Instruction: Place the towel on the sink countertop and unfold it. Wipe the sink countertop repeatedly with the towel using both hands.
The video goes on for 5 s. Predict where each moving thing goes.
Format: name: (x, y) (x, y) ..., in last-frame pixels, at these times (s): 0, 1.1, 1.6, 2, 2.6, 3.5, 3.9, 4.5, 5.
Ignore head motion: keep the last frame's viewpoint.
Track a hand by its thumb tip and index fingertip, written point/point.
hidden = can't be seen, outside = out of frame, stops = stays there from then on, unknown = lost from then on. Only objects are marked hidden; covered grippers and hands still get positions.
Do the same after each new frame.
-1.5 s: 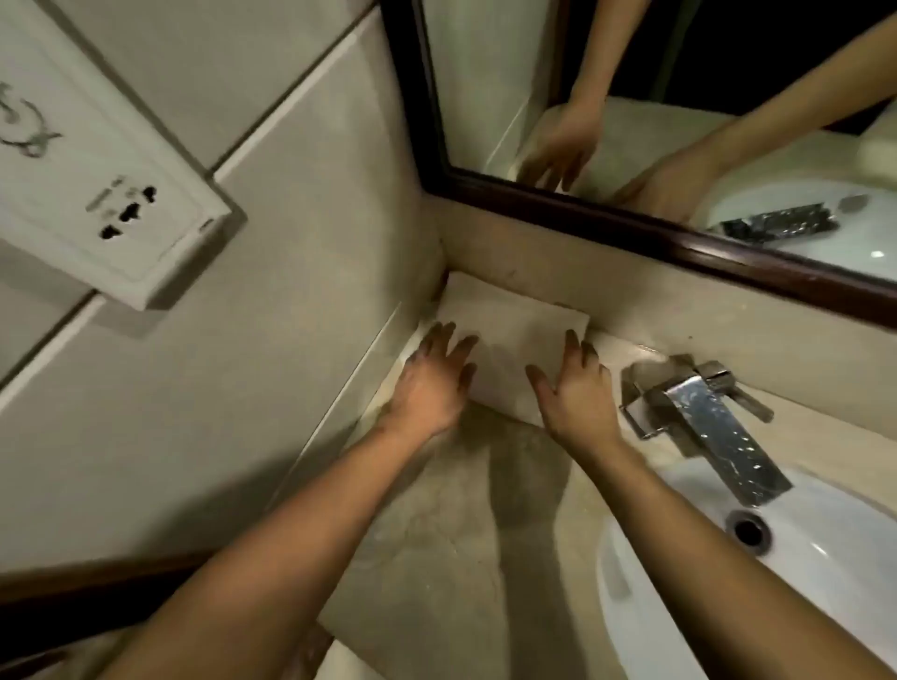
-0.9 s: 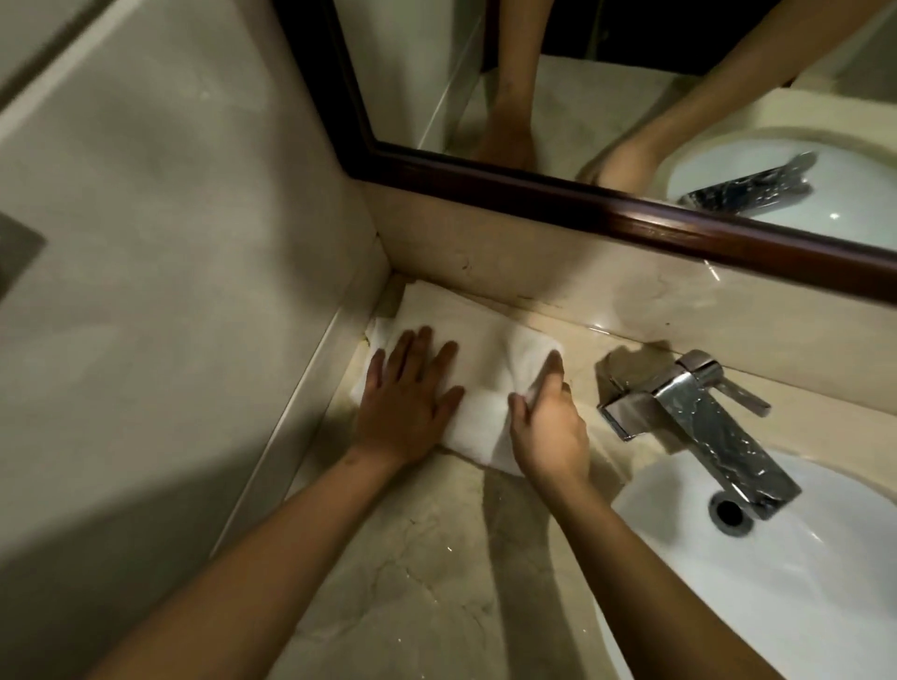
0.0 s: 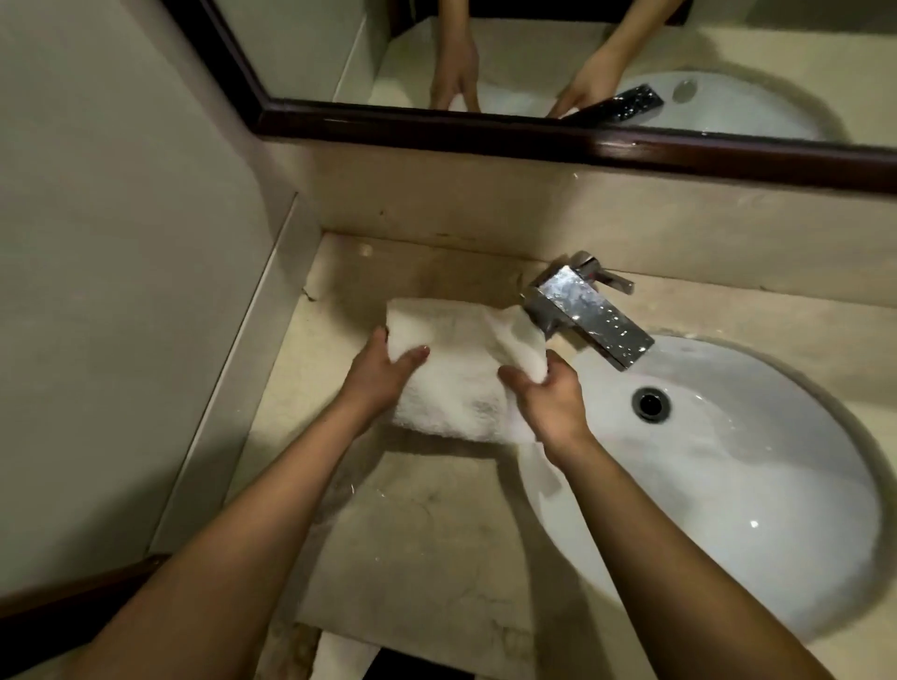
white towel with dark red emblem: (465, 372) outside outside outside outside outside outside outside (867, 392)
left hand: (426, 349)/(406, 336) outside outside outside outside outside outside outside (850, 371)/(829, 330)
right hand: (505, 372)/(515, 358) outside outside outside outside outside outside outside (893, 376)/(873, 335)

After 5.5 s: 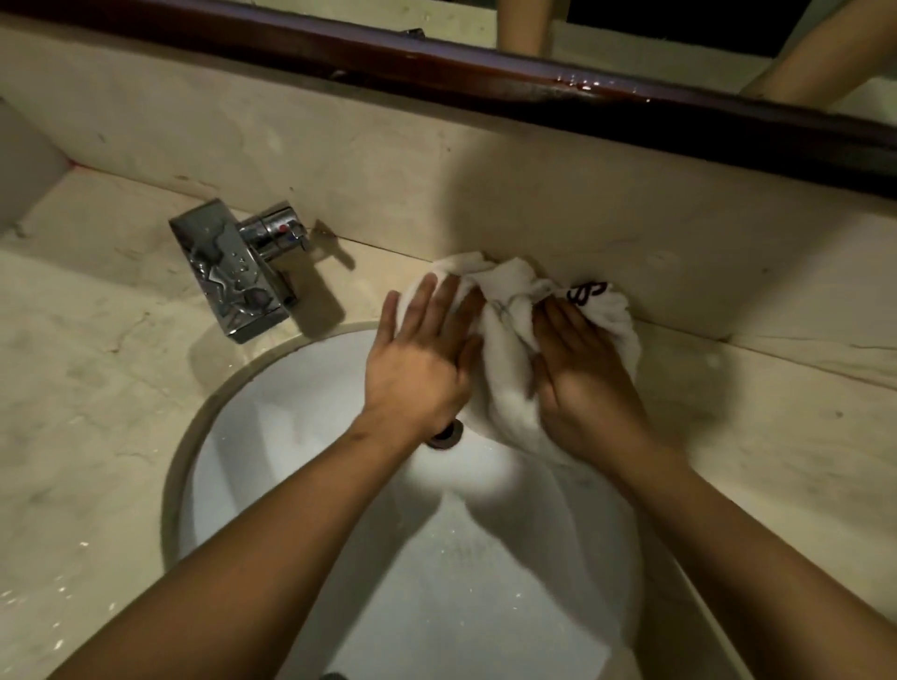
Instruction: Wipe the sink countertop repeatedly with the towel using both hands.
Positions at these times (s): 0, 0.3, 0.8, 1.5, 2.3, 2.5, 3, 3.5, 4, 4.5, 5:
white towel with dark red emblem: (512, 358) (465, 326) (515, 350) outside outside outside outside outside outside outside outside
left hand: (470, 336)/(467, 290) (423, 316)/(422, 277) (483, 339)/(476, 300) outside outside outside outside outside outside outside outside
right hand: (543, 361)/(541, 314) (497, 343)/(492, 303) (553, 347)/(540, 320) outside outside outside outside outside outside outside outside/(887, 652)

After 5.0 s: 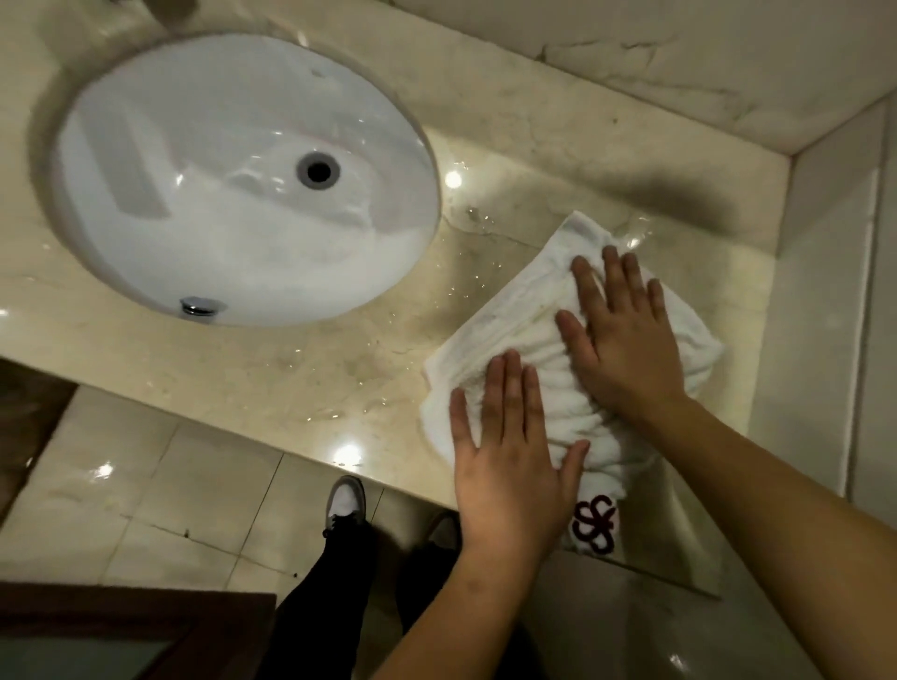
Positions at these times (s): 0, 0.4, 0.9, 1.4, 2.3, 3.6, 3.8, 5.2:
white towel with dark red emblem: (563, 379) (441, 324) (464, 348) (437, 383) (191, 368) outside outside outside
left hand: (576, 436)/(516, 367) (447, 376)/(396, 310) (461, 410)/(425, 347) (427, 428)/(372, 377) (145, 342)/(83, 299) outside outside (18, 24)/outside
right hand: (568, 309)/(589, 254) (441, 251)/(463, 198) (485, 293)/(512, 242) (434, 358)/(438, 300) (197, 387)/(211, 318) outside outside unknown

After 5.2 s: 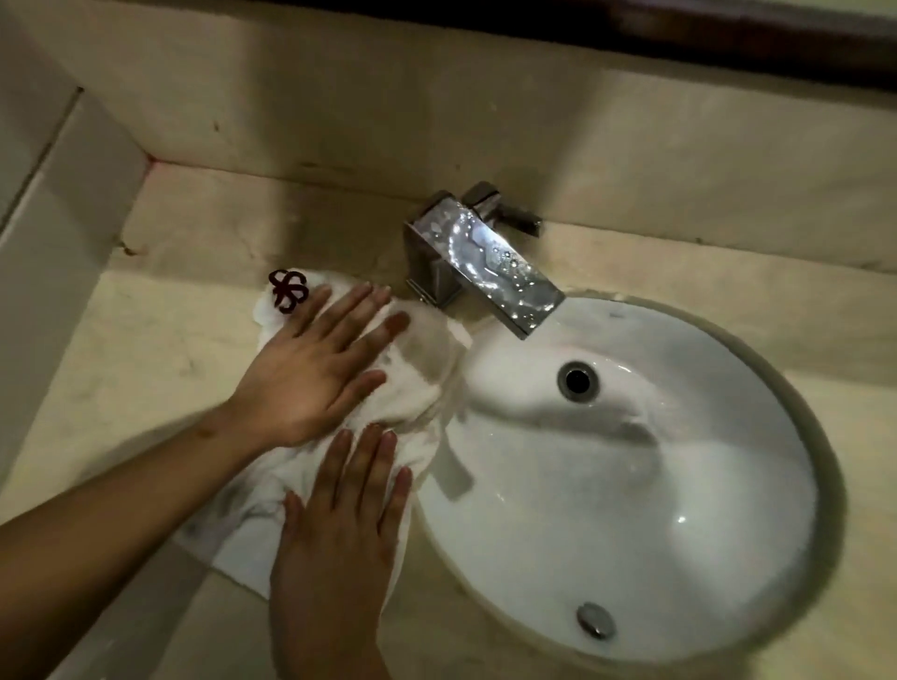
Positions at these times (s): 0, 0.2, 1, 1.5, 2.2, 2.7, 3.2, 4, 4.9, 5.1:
white towel with dark red emblem: (336, 421) (332, 423) (184, 415) (215, 290) (298, 374) (328, 422) (153, 437) (312, 525) (435, 619) (517, 648)
left hand: (375, 366)/(390, 309) (368, 368)/(381, 311) (172, 328)/(169, 277) (233, 205)/(236, 165) (339, 314)/(364, 276) (374, 351)/(389, 304) (154, 367)/(158, 326) (313, 484)/(278, 441) (392, 668)/(387, 539) outside/(471, 599)

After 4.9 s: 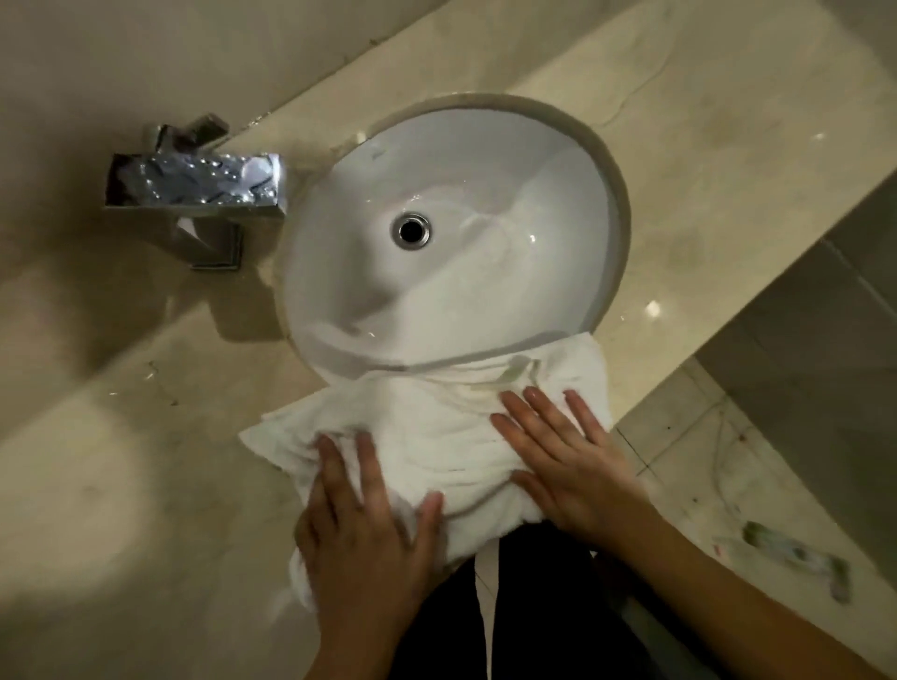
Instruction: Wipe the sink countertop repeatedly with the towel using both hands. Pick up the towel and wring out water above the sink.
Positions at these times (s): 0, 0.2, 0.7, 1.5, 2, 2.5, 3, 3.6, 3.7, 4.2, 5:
white towel with dark red emblem: (435, 449) (497, 412) (608, 312) (632, 271) (599, 191) (485, 89) outside outside outside outside (495, 34)
left hand: (431, 497)/(360, 440) (493, 477)/(446, 417) (639, 369)/(581, 330) (664, 307)/(574, 287) (583, 272)/(551, 255) (397, 110)/(358, 77) outside outside outside unknown
right hand: (516, 465)/(504, 409) (600, 415)/(587, 350) (634, 237)/(667, 188) (634, 177)/(647, 189) (668, 27)/(650, 38) outside outside outside outside unknown

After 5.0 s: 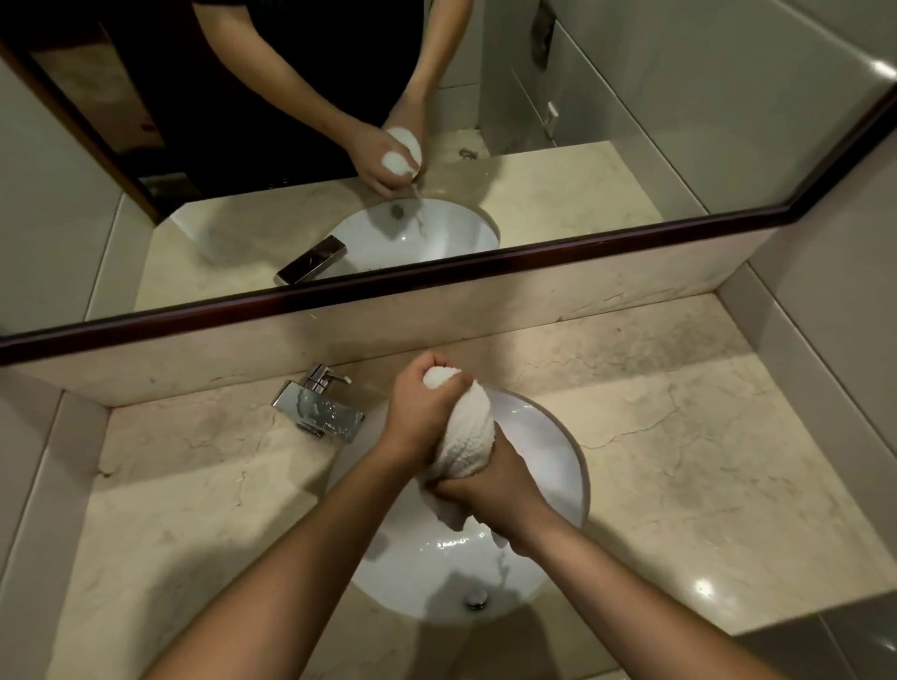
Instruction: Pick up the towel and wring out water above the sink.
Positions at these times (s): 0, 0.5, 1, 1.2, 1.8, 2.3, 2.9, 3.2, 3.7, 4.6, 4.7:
white towel with dark red emblem: (460, 442) (467, 435) (455, 438) (447, 440) (446, 437) (436, 460) (450, 451) (452, 445) (465, 463) stops
left hand: (470, 377)/(457, 378) (472, 357)/(491, 334) (484, 380)/(464, 354) (474, 381)/(446, 373) (474, 361)/(447, 364) (449, 392)/(477, 370) (469, 399)/(451, 388) (472, 392)/(459, 390) (464, 388)/(485, 372) (472, 412)/(481, 382) (472, 411)/(481, 383)
right hand: (432, 489)/(448, 437) (490, 467)/(417, 441) (429, 504)/(428, 432) (414, 500)/(427, 436) (398, 489)/(442, 432) (444, 496)/(389, 464) (417, 505)/(439, 468) (412, 493)/(448, 458) (439, 505)/(433, 465) (433, 506)/(449, 487) (427, 506)/(447, 489)

